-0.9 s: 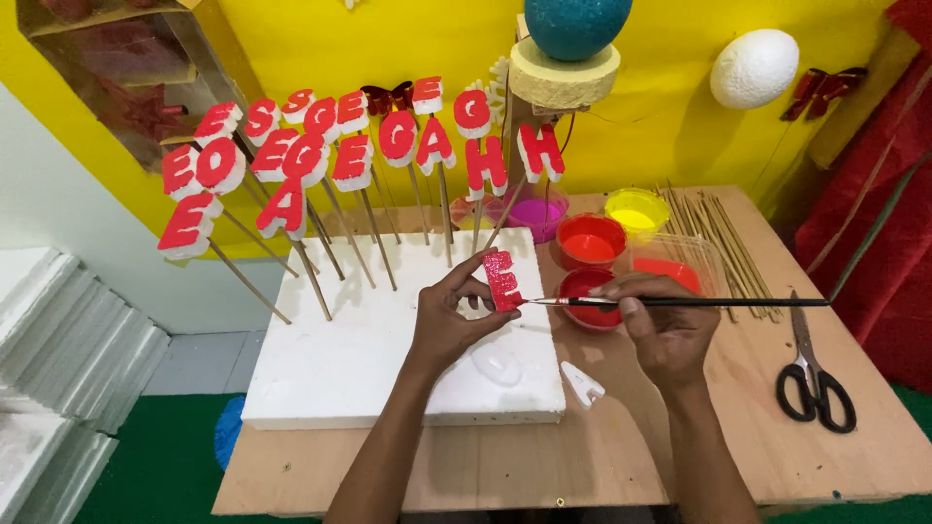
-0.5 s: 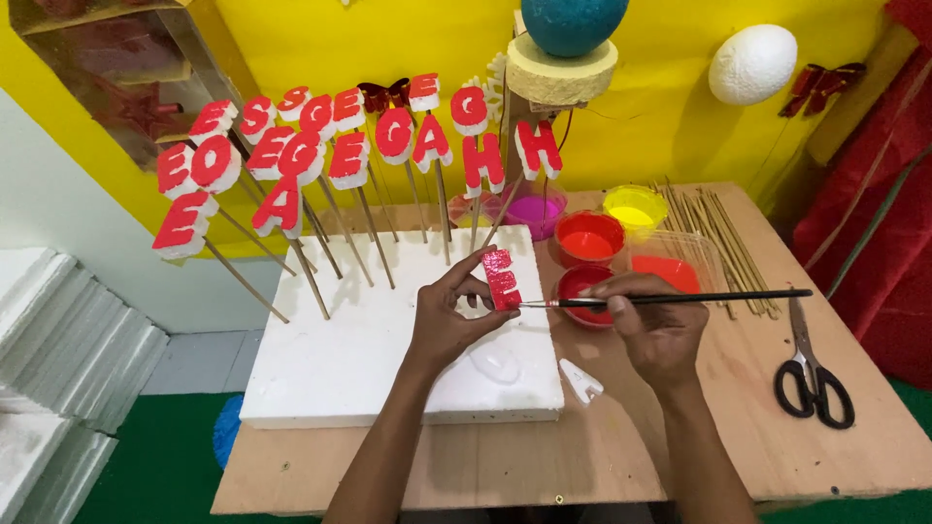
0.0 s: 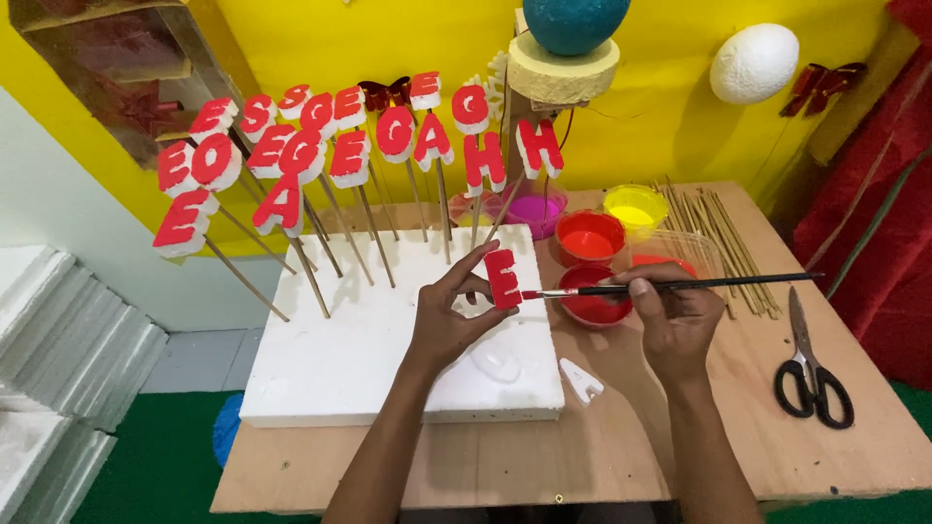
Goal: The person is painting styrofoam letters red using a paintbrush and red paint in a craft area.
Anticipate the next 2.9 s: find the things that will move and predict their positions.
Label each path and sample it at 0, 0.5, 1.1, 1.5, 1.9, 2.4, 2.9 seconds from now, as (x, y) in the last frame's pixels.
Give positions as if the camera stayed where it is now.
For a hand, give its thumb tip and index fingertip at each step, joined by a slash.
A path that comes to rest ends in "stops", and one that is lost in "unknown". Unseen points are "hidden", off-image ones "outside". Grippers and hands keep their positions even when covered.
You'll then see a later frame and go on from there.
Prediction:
black-handled paintbrush: (670, 285) (662, 285) (670, 284) (658, 286) (664, 282) (676, 283) (649, 282)
right hand: (635, 278)/(624, 277) (621, 277)/(610, 276) (630, 271)/(617, 270) (612, 279)/(601, 275) (628, 272)/(615, 271) (643, 270)/(628, 270) (611, 276)/(600, 265)

